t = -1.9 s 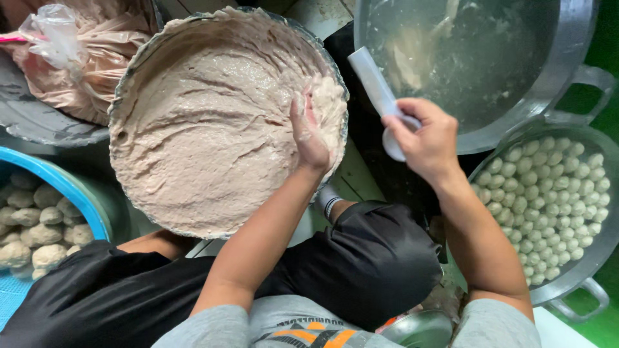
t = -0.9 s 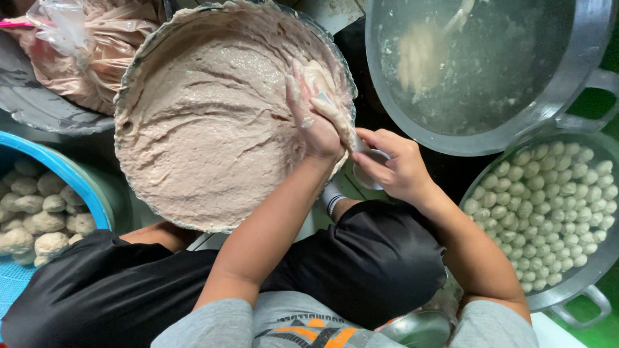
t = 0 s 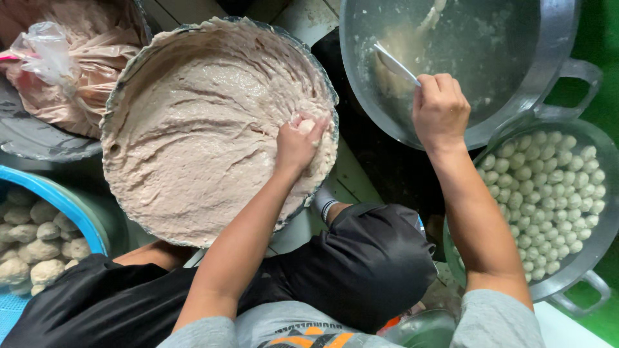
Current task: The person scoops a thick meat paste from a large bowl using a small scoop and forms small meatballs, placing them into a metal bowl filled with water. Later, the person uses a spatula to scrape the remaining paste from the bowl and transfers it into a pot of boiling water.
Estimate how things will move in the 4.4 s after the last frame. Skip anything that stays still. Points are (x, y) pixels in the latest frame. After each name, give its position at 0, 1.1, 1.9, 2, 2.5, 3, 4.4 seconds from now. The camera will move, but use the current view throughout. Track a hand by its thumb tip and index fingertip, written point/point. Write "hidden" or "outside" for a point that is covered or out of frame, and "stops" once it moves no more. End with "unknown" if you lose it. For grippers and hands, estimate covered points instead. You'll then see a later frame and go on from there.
white plastic scoop with a long flat handle: (406, 74) (335, 137) (395, 74) (397, 74) (339, 125) (337, 121) (396, 80)
left hand: (320, 120)/(316, 127) (274, 104)/(286, 75) (319, 122)/(309, 130) (318, 124)/(311, 128) (282, 107)/(295, 73) (284, 117)/(293, 78) (290, 102)/(318, 99)
right hand: (420, 86)/(421, 81) (341, 155)/(339, 132) (409, 87)/(408, 83) (411, 89)/(411, 83) (349, 140)/(352, 125) (347, 138)/(345, 120) (406, 98)/(410, 89)

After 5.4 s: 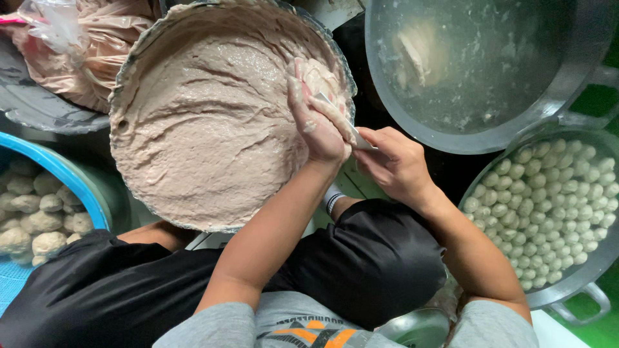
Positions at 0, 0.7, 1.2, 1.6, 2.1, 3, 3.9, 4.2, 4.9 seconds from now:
white plastic scoop with a long flat handle: (354, 135) (420, 73) (386, 97) (365, 104) (357, 136) (442, 42) (369, 105) (359, 128) (459, 61)
left hand: (293, 90)/(300, 63) (344, 124)/(332, 132) (301, 95)/(321, 73) (306, 102)/(312, 60) (294, 87)/(300, 62) (338, 122)/(326, 127) (315, 99)/(329, 64) (303, 89)/(319, 63) (355, 109)/(339, 119)
right hand: (358, 153)/(357, 128) (431, 86)/(432, 84) (392, 113)/(399, 104) (373, 123)/(377, 110) (361, 149)/(359, 126) (452, 65)/(453, 53) (377, 123)/(380, 105) (365, 148)/(363, 121) (465, 77)/(469, 69)

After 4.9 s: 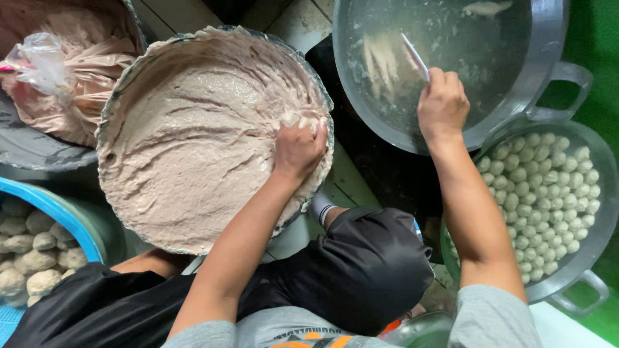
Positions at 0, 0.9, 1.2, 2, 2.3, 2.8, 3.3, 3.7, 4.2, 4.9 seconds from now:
white plastic scoop with a long flat handle: (421, 66) (323, 128) (327, 125) (397, 92) (417, 65) (401, 75) (335, 110) (330, 139) (411, 81) (377, 90)
left hand: (326, 124)/(313, 135) (273, 118)/(273, 83) (277, 118)/(284, 82) (313, 117)/(289, 103) (325, 128)/(314, 129) (318, 111)/(322, 114) (270, 116)/(280, 73) (264, 104)/(280, 76) (313, 120)/(297, 108) (278, 99)/(307, 82)
right hand: (429, 81)/(431, 72) (334, 143)/(338, 129) (339, 145)/(335, 125) (392, 107)/(396, 86) (427, 82)/(429, 76) (407, 93)/(413, 85) (346, 131)/(349, 116) (338, 156)/(332, 132) (409, 92)/(417, 73) (385, 107)/(391, 96)

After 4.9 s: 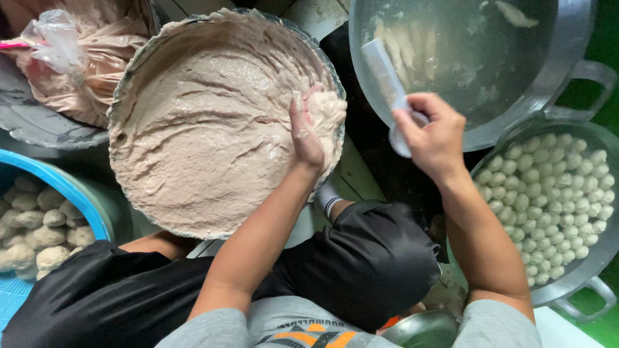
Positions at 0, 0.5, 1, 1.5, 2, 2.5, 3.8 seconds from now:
white plastic scoop with a long flat handle: (393, 95) (351, 114) (346, 148) (427, 81) (439, 53) (340, 131) (422, 58)
left hand: (292, 98)/(322, 83) (295, 115)/(301, 72) (273, 92)/(284, 63) (319, 114)/(294, 96) (322, 132)/(314, 136) (290, 104)/(301, 76) (319, 118)/(307, 122)
right hand: (399, 113)/(406, 102) (362, 131)/(364, 116) (349, 164)/(348, 142) (425, 90)/(432, 72) (449, 75)/(449, 63) (348, 147)/(350, 128) (424, 75)/(427, 56)

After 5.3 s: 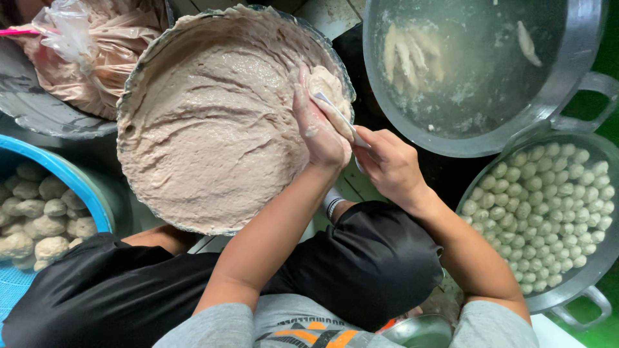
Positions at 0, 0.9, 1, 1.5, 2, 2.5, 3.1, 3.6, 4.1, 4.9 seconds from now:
white plastic scoop with a long flat handle: (351, 132) (458, 69) (465, 68) (359, 125) (363, 111) (359, 138) (443, 53) (414, 77) (363, 104) (428, 88)
left hand: (296, 92)/(304, 63) (345, 120)/(336, 124) (337, 127)/(332, 129) (308, 96)/(321, 66) (312, 100)/(322, 65) (293, 73)/(303, 49) (344, 119)/(333, 122) (311, 87)/(337, 75) (312, 95)/(320, 60) (334, 107)/(317, 95)
right hand: (357, 152)/(355, 128) (463, 90)/(469, 84) (473, 91)/(477, 87) (367, 140)/(373, 128) (370, 129)/(373, 116) (363, 153)/(364, 138) (450, 70)/(454, 63) (418, 92)/(424, 83) (372, 125)/(376, 109) (425, 101)/(434, 86)

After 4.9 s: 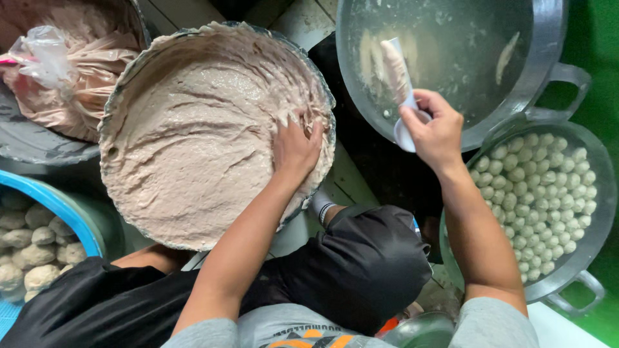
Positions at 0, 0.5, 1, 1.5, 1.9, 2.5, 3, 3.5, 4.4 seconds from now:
white plastic scoop with a long flat handle: (405, 96) (446, 69) (337, 129) (339, 139) (351, 149) (441, 81) (402, 99) (355, 110) (354, 139)
left hand: (316, 120)/(299, 109) (319, 134)/(313, 138) (291, 110)/(296, 77) (287, 106)/(297, 76) (296, 88)/(294, 67) (326, 136)/(323, 138) (307, 106)/(328, 115) (300, 110)/(314, 77) (288, 91)/(288, 68)
right hand: (404, 109)/(411, 94) (452, 89)/(457, 86) (345, 148)/(351, 136) (347, 153)/(350, 140) (355, 163)/(356, 152) (447, 97)/(453, 95) (406, 113)/(414, 108) (366, 129)/(370, 116) (358, 154)/(356, 140)

